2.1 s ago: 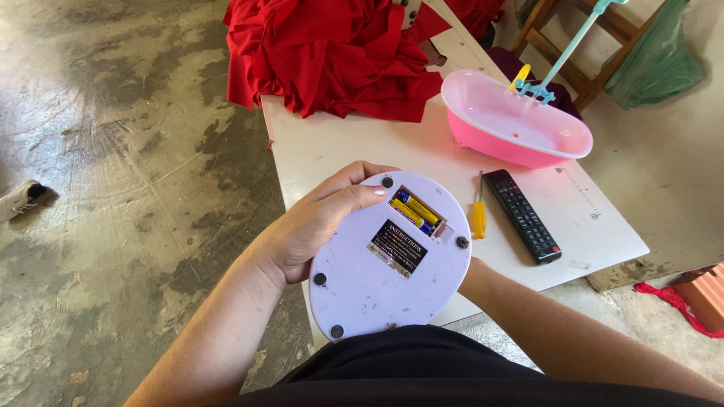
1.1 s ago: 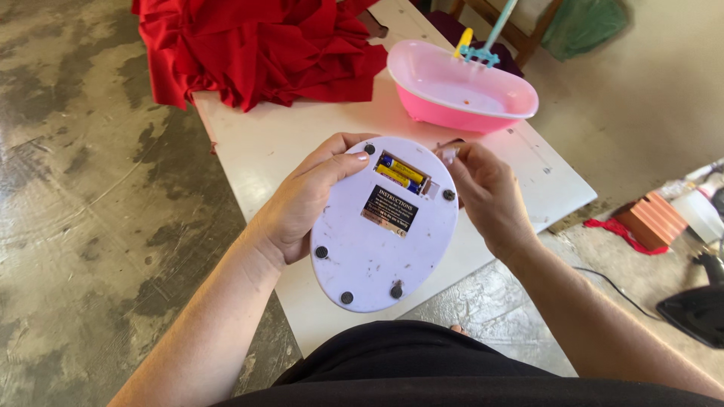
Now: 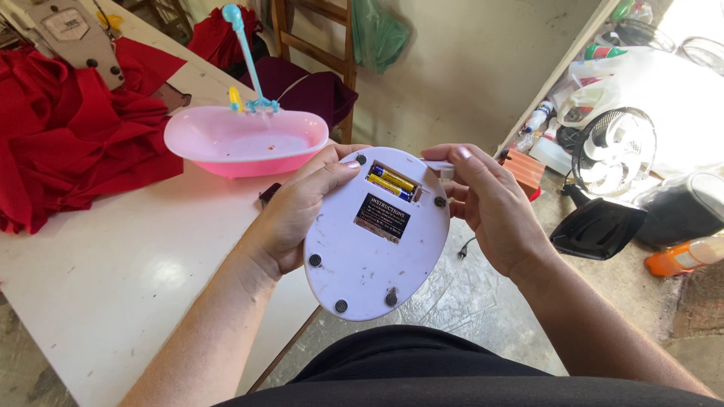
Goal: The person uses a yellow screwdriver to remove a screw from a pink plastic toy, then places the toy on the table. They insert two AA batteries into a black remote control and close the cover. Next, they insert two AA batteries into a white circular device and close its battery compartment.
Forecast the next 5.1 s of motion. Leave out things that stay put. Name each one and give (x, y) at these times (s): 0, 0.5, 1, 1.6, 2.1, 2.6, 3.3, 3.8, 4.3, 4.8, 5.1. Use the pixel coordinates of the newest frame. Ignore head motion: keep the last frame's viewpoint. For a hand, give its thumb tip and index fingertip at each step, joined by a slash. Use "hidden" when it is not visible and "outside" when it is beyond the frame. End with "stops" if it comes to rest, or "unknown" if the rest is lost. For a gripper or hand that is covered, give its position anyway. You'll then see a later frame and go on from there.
white oval kitchen scale: (377, 233) (439, 226) (447, 213) (440, 213) (429, 207) (433, 211) (433, 213) (444, 218) (445, 217) (451, 223) (464, 242)
small white battery cover: (438, 166) (488, 154) (505, 142) (439, 158) (423, 151) (397, 135) (398, 103) (406, 122) (432, 138) (415, 132) (432, 146)
left hand: (353, 163)/(373, 156) (415, 157)/(430, 151) (409, 156)/(431, 147) (414, 151)/(415, 158) (398, 143)/(398, 151) (380, 115)/(377, 122) (404, 124)/(398, 82) (409, 129)/(391, 91) (443, 150)/(436, 113) (434, 131)/(413, 108) (435, 126)/(441, 107)
right hand: (462, 147)/(426, 158) (498, 157)/(480, 142) (513, 152)/(530, 95) (466, 152)/(465, 148) (485, 155)/(453, 155) (492, 155)/(458, 155) (493, 156)/(458, 157) (506, 162)/(469, 163) (509, 159)/(474, 158) (515, 164)/(478, 162) (500, 172)/(467, 182)

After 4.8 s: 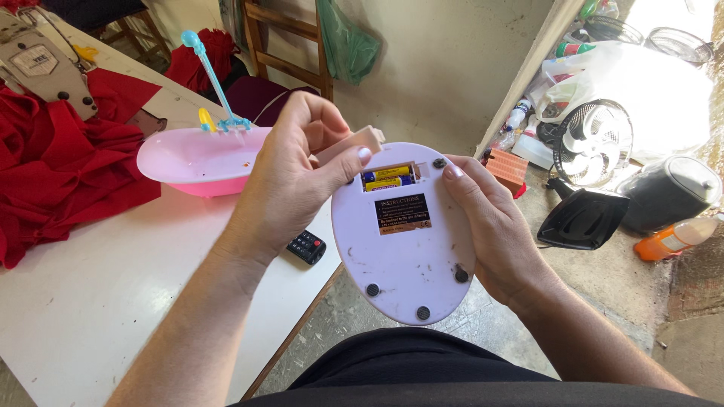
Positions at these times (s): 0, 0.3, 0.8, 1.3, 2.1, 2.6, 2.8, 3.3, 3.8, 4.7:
white oval kitchen scale: (403, 233) (420, 251) (426, 278) (427, 284) (427, 278) (431, 251) (423, 224) (435, 226) (433, 232) (429, 234)
small white battery cover: (351, 148) (366, 161) (387, 199) (400, 216) (408, 211) (398, 191) (402, 181) (418, 183) (405, 199) (396, 213)
left hand: (367, 146)/(348, 124) (363, 142)/(373, 122) (394, 183)/(409, 163) (409, 190)/(424, 179) (382, 182)/(417, 186) (371, 184)/(407, 177) (366, 169)/(394, 147) (375, 156)/(412, 148) (375, 164)/(410, 154) (374, 166)/(407, 159)
right hand: (456, 171)/(425, 170) (446, 180)/(420, 190) (426, 196)/(403, 218) (443, 193)/(430, 193) (440, 182)/(438, 184) (422, 163)/(433, 158) (430, 157)/(439, 149) (445, 162)/(429, 145) (423, 177)/(424, 168) (412, 188)/(417, 183)

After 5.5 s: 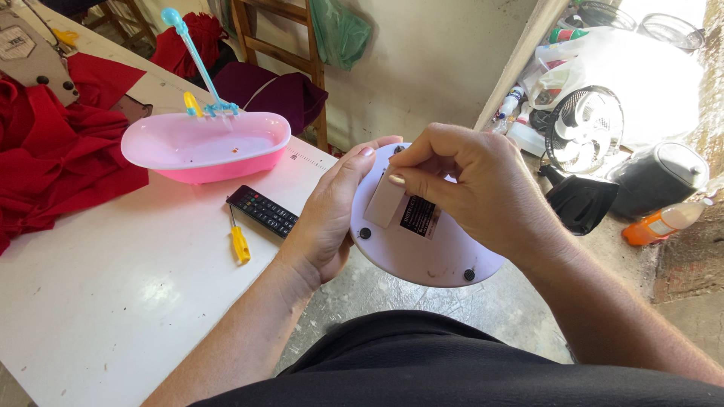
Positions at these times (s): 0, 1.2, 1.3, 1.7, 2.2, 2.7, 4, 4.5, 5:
white oval kitchen scale: (425, 216) (425, 201) (420, 193) (419, 192) (429, 189) (437, 179) (423, 200) (425, 200) (430, 194)
small white battery cover: (386, 199) (383, 188) (379, 180) (374, 180) (385, 176) (389, 171) hidden hidden hidden
left hand: (364, 148)/(399, 141) (378, 143)/(392, 129) (371, 139)/(385, 124) (363, 145)/(377, 132) (372, 139)/(390, 129) (393, 162)/(400, 142) (386, 186)/(370, 170) (388, 185)/(370, 171) (389, 180)/(375, 166)
right hand: (397, 178)/(403, 172) (401, 171)/(401, 141) (410, 150)/(421, 112) (467, 138)/(450, 154) (467, 152)/(454, 155) (476, 141)/(465, 148) (455, 158)/(449, 161) (458, 160)/(453, 165) (466, 153)/(457, 156)

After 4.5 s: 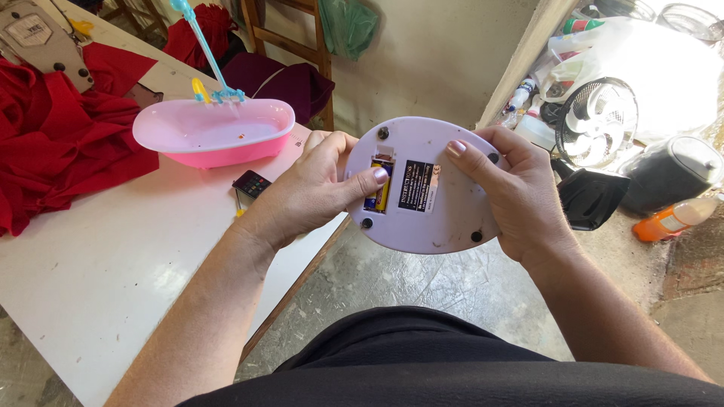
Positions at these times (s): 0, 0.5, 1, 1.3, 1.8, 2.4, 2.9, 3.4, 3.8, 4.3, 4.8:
white oval kitchen scale: (423, 185) (429, 179) (427, 174) (430, 171) (431, 172) (429, 178) (435, 182) (435, 186) (432, 191) (434, 186) (432, 184)
small white battery cover: hidden hidden hidden hidden hidden hidden hidden (321, 129) (374, 145) (390, 168) (389, 172)
left hand: (386, 169)/(371, 156) (387, 164)/(375, 151) (387, 155)/(373, 147) (383, 152)/(385, 142) (384, 162)/(381, 149) (391, 159)/(378, 147) (392, 168)/(382, 152) (321, 103)/(340, 77) (384, 148)/(387, 98) (398, 174)/(412, 127) (394, 186)/(411, 139)
right hand: (457, 146)/(453, 151) (465, 138)/(457, 142) (464, 134)/(458, 138) (468, 132)/(461, 139) (467, 132)/(462, 137) (463, 138)/(459, 144) (468, 141)/(463, 147) (476, 142)/(465, 145) (466, 144)/(456, 156) (467, 136)/(452, 147) (465, 136)/(453, 145)

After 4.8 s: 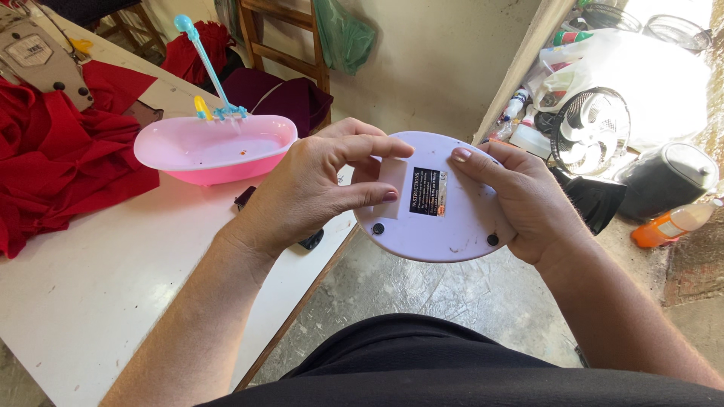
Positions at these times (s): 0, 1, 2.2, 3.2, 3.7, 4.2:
white oval kitchen scale: (432, 197) (434, 195) (431, 188) (429, 204) (422, 207) (419, 206)
small white battery cover: (390, 187) (392, 184) (388, 185) (397, 172) (393, 179) (390, 178)
left hand: (395, 201)/(410, 155) (400, 202)/(403, 156) (393, 170)/(393, 139) (397, 178)/(400, 131) (384, 180)/(393, 136) (385, 179)/(391, 134)
right hand: (463, 149)/(450, 158) (467, 147)/(456, 155) (471, 149)/(460, 154) (421, 170)/(444, 156) (410, 180)/(439, 157) (405, 177)/(435, 156)

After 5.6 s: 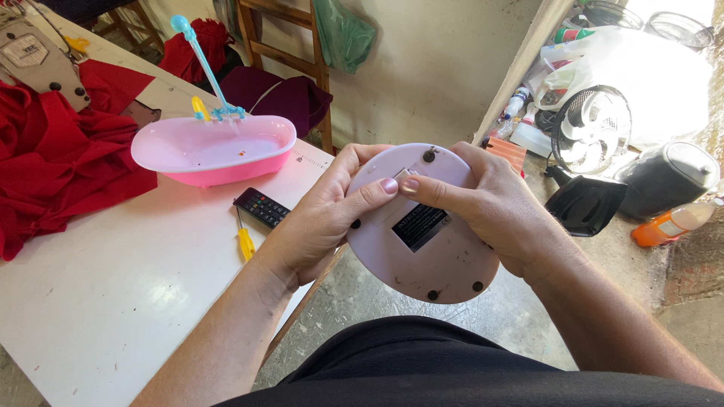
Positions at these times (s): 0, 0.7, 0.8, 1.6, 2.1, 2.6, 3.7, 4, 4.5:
white oval kitchen scale: (422, 224) (422, 225) (422, 224) (416, 224) (387, 219) (291, 233) (197, 273) (201, 275) (189, 287)
small white battery cover: (390, 194) (392, 194) (392, 192) (386, 192) (351, 196) hidden hidden hidden hidden
left hand: (390, 178)/(396, 157) (390, 175)/(394, 156) (396, 190)/(393, 155) (388, 188)/(384, 158) (357, 197)/(346, 160) (200, 222)/(302, 221) (198, 300)/(163, 276) (201, 297)/(168, 275) (182, 293)/(132, 260)
right hand: (412, 181)/(426, 184) (412, 178)/(423, 171) (413, 177)/(427, 174) (408, 172)/(414, 180) (365, 181)/(376, 180) (302, 258)/(287, 205) (217, 283)/(234, 244) (221, 284)/(235, 248) (228, 284)/(230, 261)

